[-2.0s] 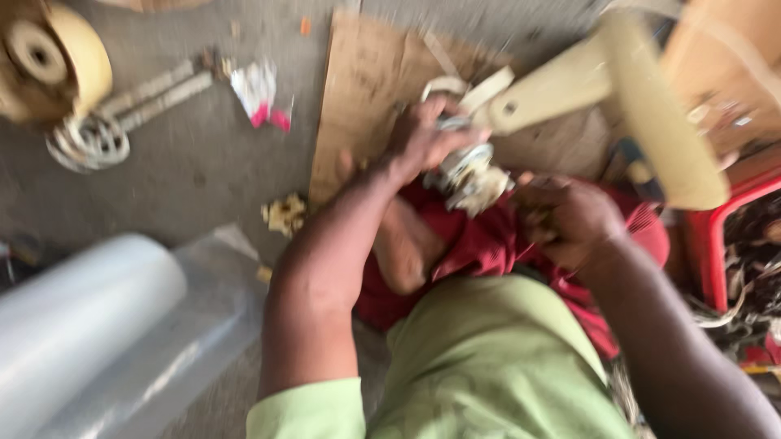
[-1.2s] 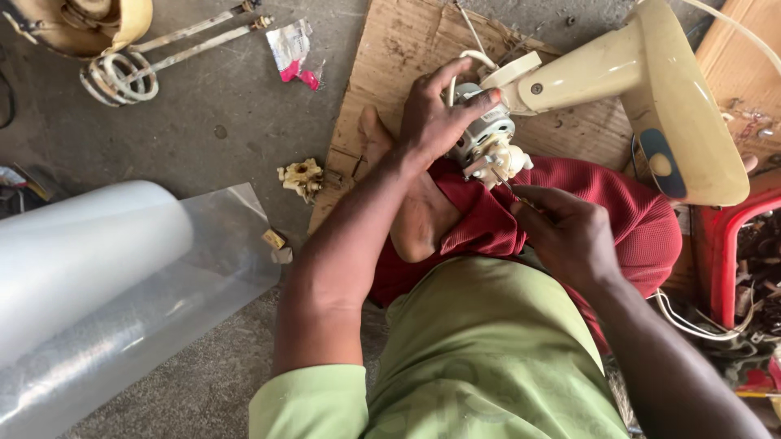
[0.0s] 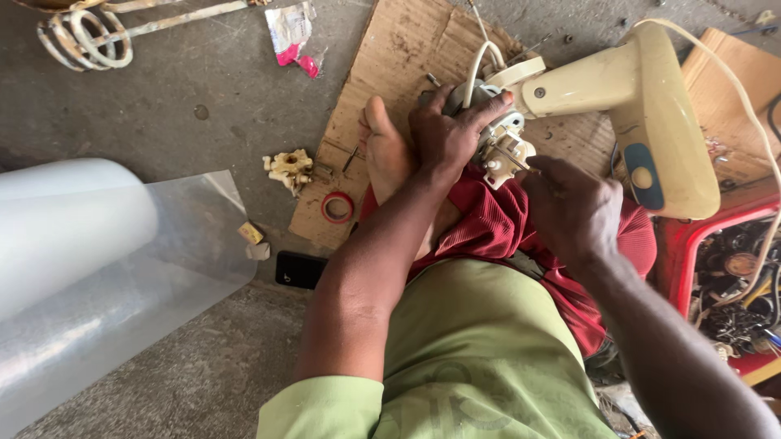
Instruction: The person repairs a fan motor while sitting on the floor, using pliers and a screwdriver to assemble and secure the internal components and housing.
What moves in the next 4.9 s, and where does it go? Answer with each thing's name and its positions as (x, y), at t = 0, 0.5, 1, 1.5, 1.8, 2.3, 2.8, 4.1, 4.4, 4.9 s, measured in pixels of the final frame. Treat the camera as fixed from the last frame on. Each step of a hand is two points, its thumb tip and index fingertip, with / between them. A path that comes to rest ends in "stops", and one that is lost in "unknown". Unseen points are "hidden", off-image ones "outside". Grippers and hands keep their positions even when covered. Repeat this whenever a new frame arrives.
grey fan motor with white gearbox: (491, 122) (484, 110) (481, 104) (480, 117) (483, 106) (489, 96) (505, 95) (519, 85) (511, 93) (508, 100)
yellow-handled screwdriver: (537, 176) (529, 162) (515, 155) (526, 189) (513, 157) (530, 146) (548, 137) (552, 158) (549, 179) (539, 180)
left hand: (510, 97)/(475, 97) (503, 80)/(462, 84) (497, 79)/(466, 78) (498, 86)/(475, 82) (497, 82)/(476, 79) (503, 64)/(486, 61) (514, 61)/(467, 62) (521, 51)/(465, 47) (522, 46)/(469, 54) (514, 61)/(479, 72)
right hand: (526, 178)/(533, 164) (532, 151)/(535, 166) (515, 158)/(517, 166) (525, 163)/(514, 161) (513, 174)/(512, 163) (527, 153)/(530, 138) (561, 146)/(555, 146) (552, 163)/(558, 153) (541, 160)/(534, 159) (538, 160)/(529, 164)

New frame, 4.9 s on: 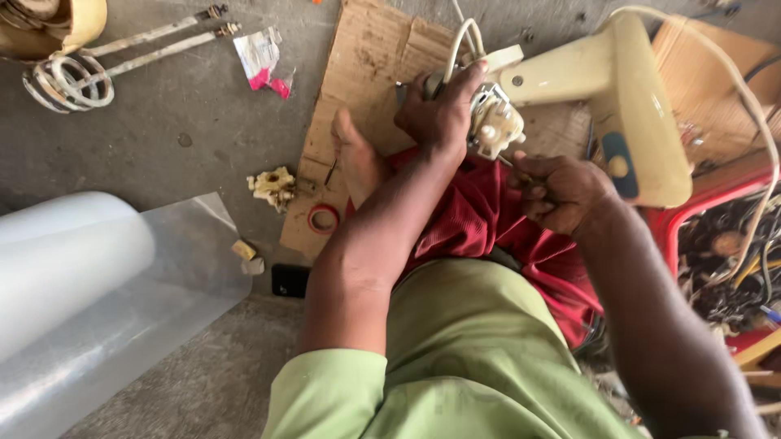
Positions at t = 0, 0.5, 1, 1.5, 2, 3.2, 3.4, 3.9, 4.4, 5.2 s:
grey fan motor with white gearbox: (480, 107) (474, 109) (465, 100) (441, 127) (423, 136) (457, 98) (453, 106) (451, 105) (465, 93) (468, 92)
yellow-handled screwdriver: (522, 178) (501, 168) (493, 158) hidden hidden hidden (485, 161) (490, 159) (504, 156) (524, 85)
left hand: (478, 72)/(451, 84) (475, 64)/(451, 71) (458, 58)/(430, 65) (423, 85)/(418, 90) (417, 92)/(401, 100) (445, 56)/(421, 61) (452, 53)/(423, 64) (449, 54)/(422, 73) (455, 78)/(434, 69) (466, 92)/(443, 72)
right hand: (518, 160)/(511, 164) (507, 170)/(504, 163) (498, 172)/(494, 157) (483, 203)/(481, 194) (446, 182)/(443, 182) (478, 154)/(477, 162) (489, 159)/(488, 151) (485, 155)/(483, 159) (493, 143)/(489, 148) (465, 131)/(520, 78)

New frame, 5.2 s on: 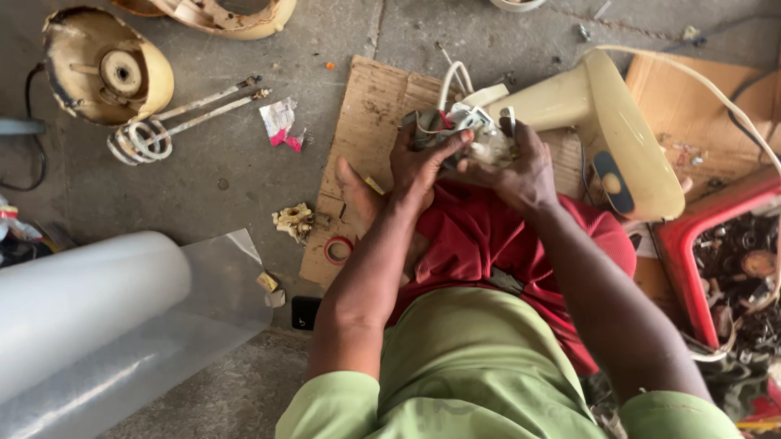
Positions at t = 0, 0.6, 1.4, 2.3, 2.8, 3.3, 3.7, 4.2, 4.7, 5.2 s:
grey fan motor with white gearbox: (464, 134) (489, 111) (488, 111) (486, 118) (484, 119) (481, 120) (485, 116) (480, 112) (471, 118) (466, 122)
yellow-handled screwdriver: (511, 127) (546, 135) (548, 128) (545, 134) (543, 136) (541, 136) (543, 136) (537, 140) (567, 111) (552, 131)
left hand: (461, 134)/(443, 119) (416, 119)/(401, 111) (428, 117)/(429, 118) (428, 133)/(426, 122) (427, 134)/(426, 131) (417, 132)/(418, 129) (404, 125)/(396, 115) (454, 103)/(460, 106) (447, 97)/(456, 96) (439, 94)/(453, 97)
right hand: (464, 166)/(507, 121) (533, 110)/(530, 103) (538, 102)/(529, 101) (530, 108)/(526, 105) (529, 108)/(524, 104) (528, 110)/(521, 105) (528, 106)/(523, 106) (517, 107)/(514, 109) (607, 43)/(539, 73) (559, 70)/(530, 90)

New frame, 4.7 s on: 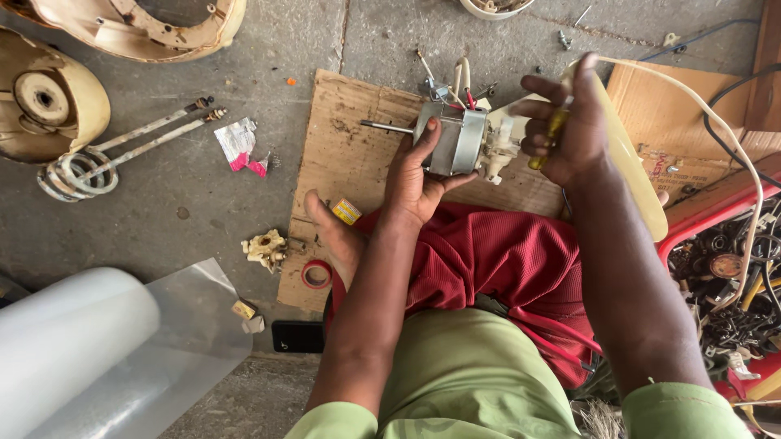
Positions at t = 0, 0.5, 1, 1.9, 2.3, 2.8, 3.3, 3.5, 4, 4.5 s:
grey fan motor with white gearbox: (456, 140) (451, 144) (450, 152) (404, 152) (399, 158) (393, 152) (396, 142) (386, 152) (384, 136) (394, 130)
cream plastic fan stand: (616, 149) (616, 149) (616, 149) (616, 149) (590, 120) (583, 104) (576, 113) (595, 128) (619, 138) (577, 142)
yellow-handled screwdriver: (555, 124) (542, 143) (533, 164) (508, 181) (527, 184) stops
left hand: (431, 123)/(438, 114) (422, 121)/(435, 115) (432, 124)/(435, 120) (378, 131)/(381, 121) (365, 134)/(379, 122) (362, 127)/(369, 121) (355, 114)/(376, 114) (337, 118)/(369, 108) (343, 105)/(366, 95) (341, 109)/(365, 103)
right hand: (600, 61)/(525, 87) (549, 89)/(517, 105) (512, 134)/(508, 128) (508, 193)/(496, 173) (494, 134)/(486, 106) (437, 125)/(438, 111) (442, 119)/(448, 111) (441, 142)/(450, 134) (445, 150)/(450, 138) (459, 166)/(456, 158)

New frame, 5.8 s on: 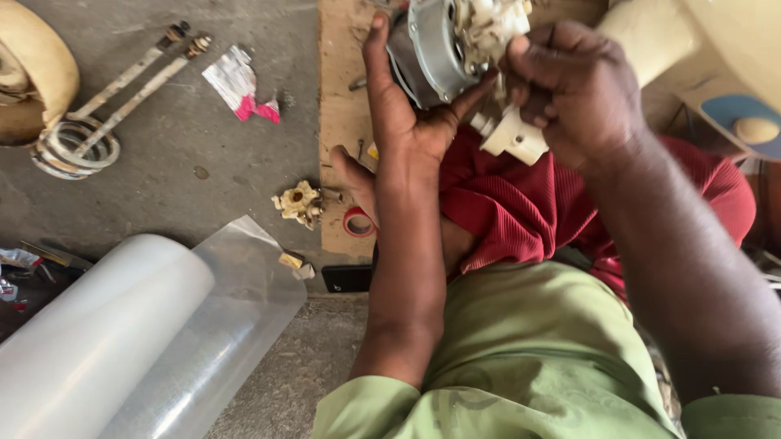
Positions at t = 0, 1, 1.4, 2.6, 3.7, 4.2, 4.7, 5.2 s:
grey fan motor with white gearbox: (445, 44) (443, 54) (445, 55) (410, 44) (461, 90) (674, 161) (583, 213) (571, 193)
cream plastic fan stand: (702, 43) (702, 43) (702, 43) (702, 43) outside outside (753, 259) outside
left hand: (376, 32)/(416, 16) (380, 30)/(426, 21) (384, 34)/(431, 27) (341, 33)/(382, 5) (357, 82)/(429, 16) (609, 131)/(669, 70) (554, 186)/(528, 137) (542, 156)/(557, 139)
right hand: (522, 43)/(518, 55) (495, 37)/(493, 46) (490, 43)/(496, 59) (484, 150)/(471, 90) outside outside (708, 307)/(752, 282) outside

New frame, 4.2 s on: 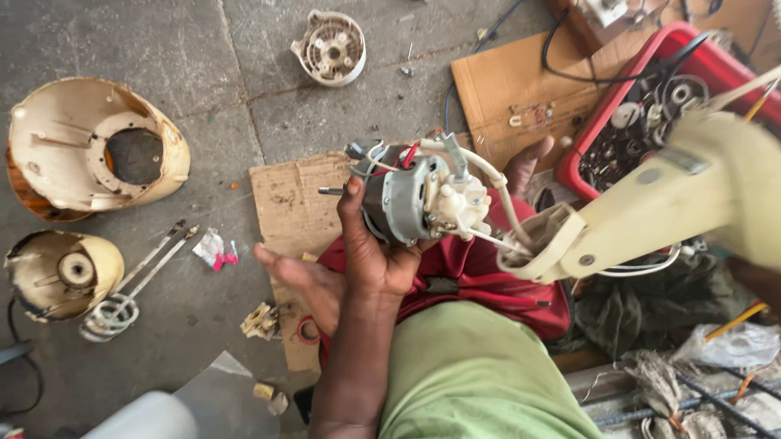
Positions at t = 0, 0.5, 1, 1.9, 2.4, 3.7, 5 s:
grey fan motor with white gearbox: (408, 198) (415, 247) (419, 243) (432, 221) (426, 233) (350, 284) (354, 270)
cream plastic fan stand: (714, 189) (614, 274) (559, 224) stops
left hand: (350, 187)/(391, 163) (373, 229)/(373, 215) (380, 221)/(407, 217) (400, 200)/(425, 203) (374, 210)/(426, 206) (297, 288)/(338, 259) (352, 247)/(353, 243)
right hand: (670, 262)/(692, 235) (627, 332)/(657, 303) (611, 138)/(614, 131) (570, 166)/(570, 170) (491, 254)/(492, 237) (385, 286)/(382, 273) (384, 262)/(386, 248)

